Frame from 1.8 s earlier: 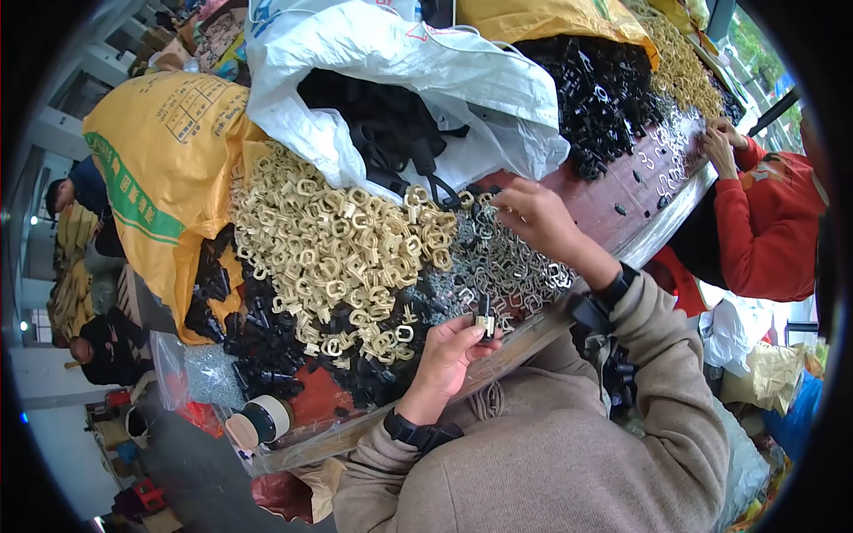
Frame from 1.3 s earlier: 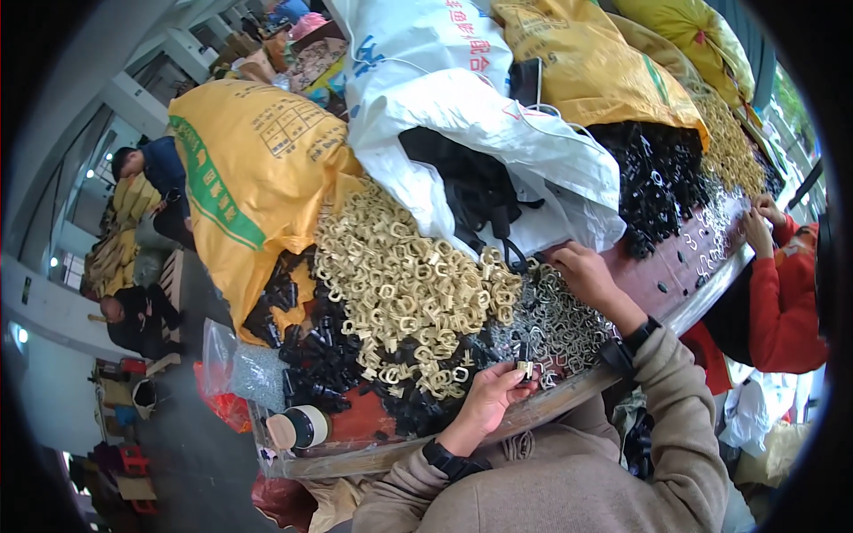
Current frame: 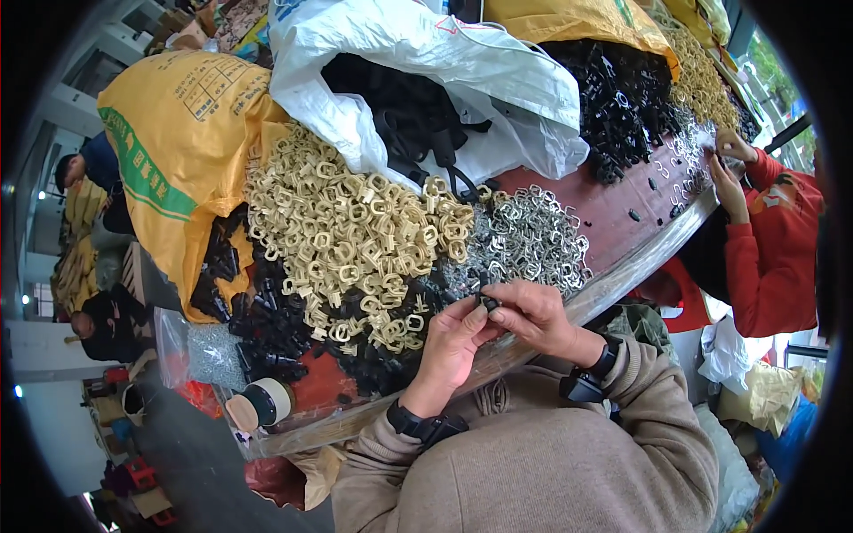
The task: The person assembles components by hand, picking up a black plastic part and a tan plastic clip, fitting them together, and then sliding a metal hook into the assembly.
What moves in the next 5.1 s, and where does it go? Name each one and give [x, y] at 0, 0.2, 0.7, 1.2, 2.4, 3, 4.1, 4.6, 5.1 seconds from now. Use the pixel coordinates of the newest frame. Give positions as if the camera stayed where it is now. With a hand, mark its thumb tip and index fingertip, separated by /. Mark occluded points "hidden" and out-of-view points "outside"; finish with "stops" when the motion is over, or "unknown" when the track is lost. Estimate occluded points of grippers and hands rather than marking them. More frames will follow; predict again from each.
black plastic insert with tan clip: [485, 300] [499, 315] [492, 308] [483, 306] [480, 324] [482, 330] [497, 318] hidden hidden
black handle with loop strap: [444, 149] [444, 149] [444, 149] [442, 149] [513, 325] [517, 331] [520, 327] [520, 337] [522, 316]
left hand: [475, 308]/[488, 295] [484, 316]/[496, 308] [485, 317]/[497, 314] [477, 315]/[486, 302] [478, 328]/[484, 309] [487, 335]/[489, 322] [499, 315]/[506, 300] [500, 317]/[505, 294] [504, 321]/[502, 282]
right hand: [490, 318]/[491, 290] [498, 333]/[506, 302] [495, 295]/[503, 273] [441, 165]/[442, 128] [517, 304]/[498, 301] [512, 339]/[505, 319] [517, 323]/[507, 301] [507, 369]/[490, 300] [510, 341]/[499, 291]

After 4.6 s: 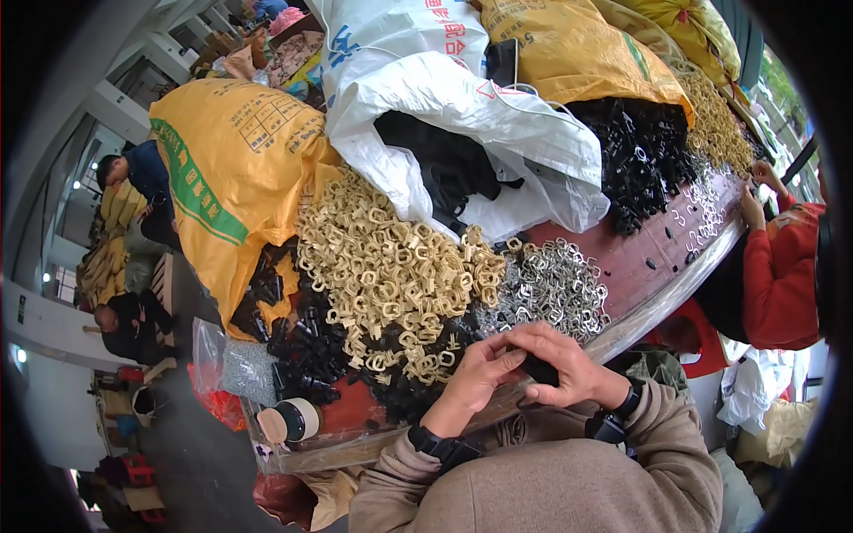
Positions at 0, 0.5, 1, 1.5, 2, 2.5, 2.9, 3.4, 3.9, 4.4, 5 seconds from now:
black handle with loop strap: [538, 368] [541, 346] [562, 344] [650, 408] hidden hidden hidden hidden hidden hidden hidden
black plastic insert: hidden hidden hidden hidden hidden hidden [314, 350] [462, 368] [488, 366] [479, 346] [486, 348]
left hand: [522, 351]/[527, 332] [525, 354]/[525, 321] [523, 361]/[522, 327] [432, 350]/[432, 326] [319, 345]/[301, 330] [331, 348]/[317, 341] [329, 354]/[324, 358] [453, 375]/[462, 362] [489, 381]/[490, 358] [504, 358]/[497, 341] [505, 346]/[503, 344]
right hand: [525, 396]/[513, 334] [529, 371]/[522, 327] [554, 366]/[551, 315] [654, 421]/[658, 403] [622, 392]/[623, 371] [609, 396]/[607, 376] [567, 359]/[562, 345] [522, 341]/[525, 335] [521, 337]/[523, 330] [520, 338]/[519, 332] [516, 342]/[515, 339]

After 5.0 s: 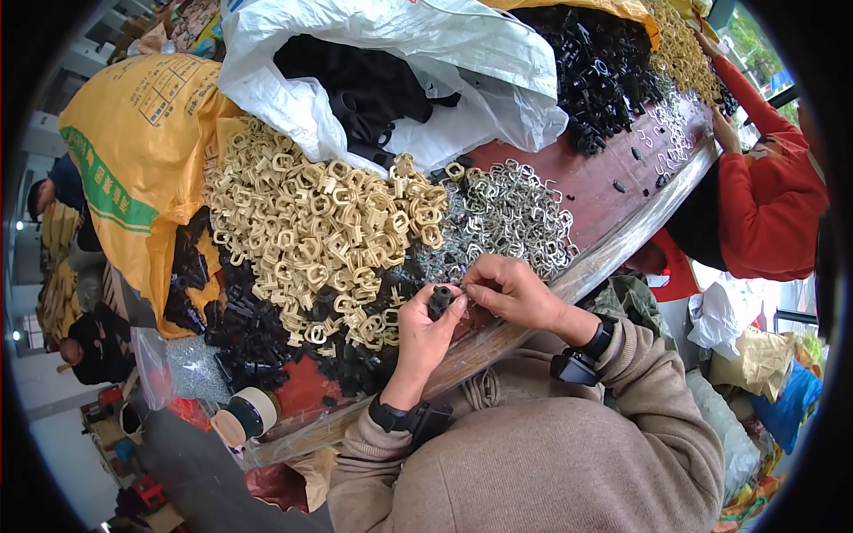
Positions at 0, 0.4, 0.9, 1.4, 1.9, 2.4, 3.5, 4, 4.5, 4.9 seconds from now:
black plastic insert: [440, 301] [452, 284] [473, 296] [479, 303] [483, 307] [477, 303] [476, 294] [474, 292] [485, 297] [479, 294]
metal hook: hidden hidden hidden hidden hidden [530, 252] [495, 293] [500, 291] [491, 300] [484, 304]
left hand: [461, 297]/[458, 294] [450, 295]/[455, 272] [459, 309]/[467, 288] [474, 320]/[484, 301] [472, 317]/[488, 303] [463, 313]/[477, 299] [462, 306]/[479, 290] [461, 304]/[475, 287] [471, 312]/[482, 297] [473, 310]/[485, 297]
right hand: [473, 291]/[472, 287] [482, 302]/[479, 296] [485, 316]/[488, 309] [489, 321]/[496, 315] [536, 253]/[540, 249] [535, 247]/[534, 244] [499, 299]/[502, 304] [505, 292]/[510, 292] [501, 317]/[506, 308] [499, 318]/[505, 307]

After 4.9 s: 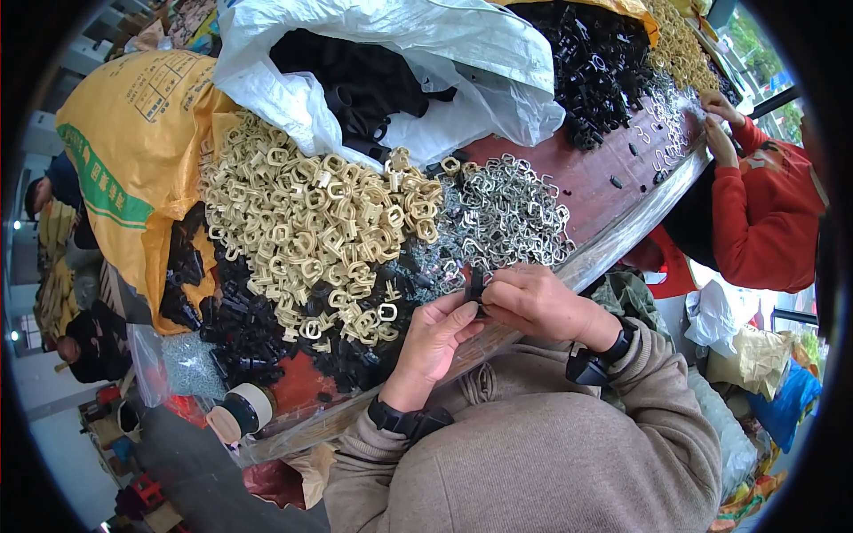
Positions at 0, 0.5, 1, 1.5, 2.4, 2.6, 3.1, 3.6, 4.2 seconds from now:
black plastic insert: [475, 289] [465, 295] [458, 288] [449, 283] [460, 281] [462, 281] [467, 285] [467, 289] [433, 298]
tan plastic clip: [450, 165] [452, 173] [453, 180] [465, 199] [468, 263] [473, 262] [478, 282] [470, 300] [433, 308]
left hand: [469, 305]/[480, 292] [458, 314]/[468, 300] [451, 304]/[457, 290] [444, 300]/[450, 288] [454, 299]/[458, 285] [456, 298]/[458, 283] [460, 302]/[462, 286] [463, 307]/[468, 294] [423, 309]/[444, 300]
right hand: [495, 314]/[501, 303] [457, 175]/[460, 164] [467, 186]/[473, 180] [473, 198]/[478, 205] [479, 263]/[478, 274] [485, 254]/[482, 267] [482, 265]/[484, 278] [465, 280]/[475, 277] [479, 150]/[473, 141]

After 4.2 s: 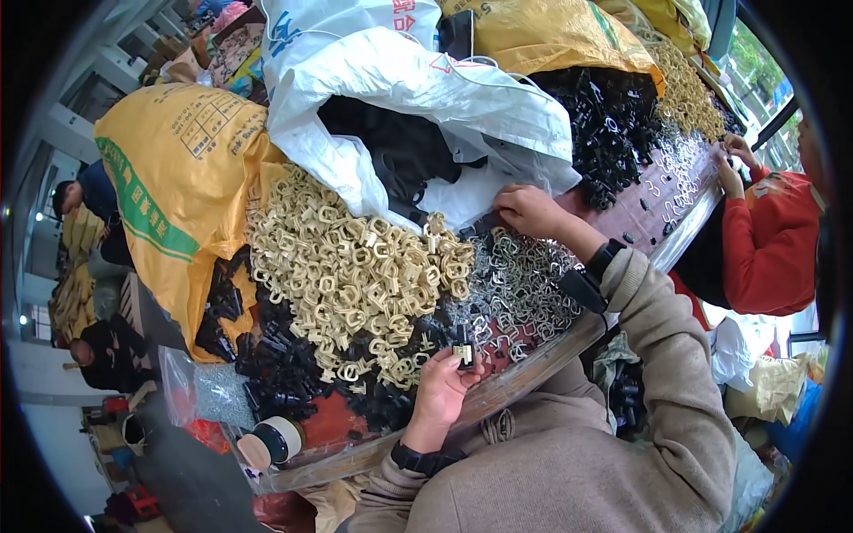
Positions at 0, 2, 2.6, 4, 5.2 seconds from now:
black plastic insert: [462, 345] [457, 355] [457, 363] [449, 352] [471, 348]
tan plastic clip: [462, 354] [461, 364] [456, 372] [454, 361] [466, 352]
small black button: hidden hidden hidden [492, 275] [472, 346]
left hand: [453, 355]/[472, 348] [453, 368]/[465, 358] [449, 375]/[463, 365] [448, 369]/[454, 358] [462, 355]/[479, 339]
right hand: [504, 211]/[499, 202] [462, 271]/[453, 254] [559, 256]/[558, 228] [495, 282]/[496, 280] [475, 365]/[473, 343]

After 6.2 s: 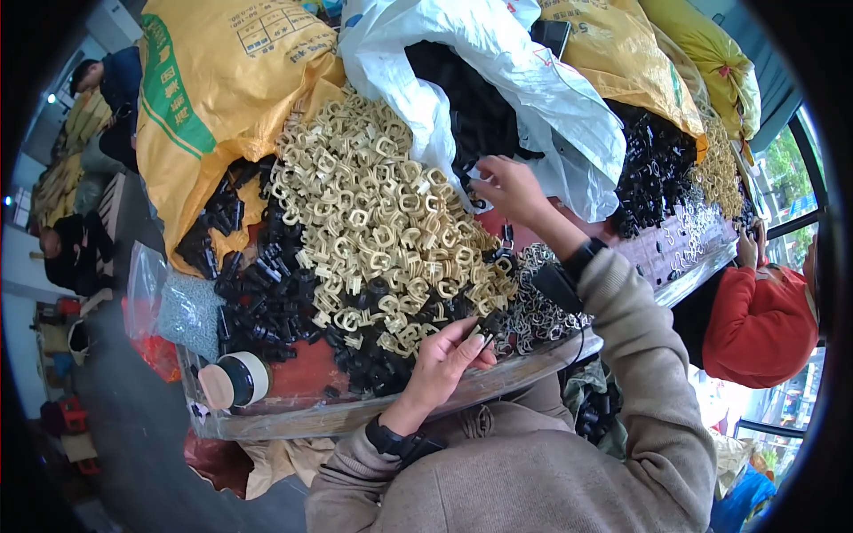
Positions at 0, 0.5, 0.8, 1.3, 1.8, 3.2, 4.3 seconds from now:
black plastic insert: [485, 329] [484, 341] [488, 334] [467, 335] [482, 327] [486, 349] hidden
tan plastic clip: [478, 337] [477, 349] [483, 348] [461, 344] [466, 328] hidden hidden
black handle with loop strap: [469, 171] [499, 227] [541, 230] [544, 255] [523, 318] [516, 356] [520, 374]
left hand: [478, 336]/[488, 325] [479, 354]/[478, 331] [478, 352]/[477, 335] [461, 344]/[463, 327] [464, 330]/[467, 314] [488, 346]/[487, 331] [461, 301]/[472, 289]
right hand: [476, 180]/[480, 169] [504, 243]/[509, 225] [547, 249]/[539, 231] [557, 257]/[553, 237] [515, 334]/[515, 300] [508, 375]/[511, 331] [537, 399]/[485, 341]

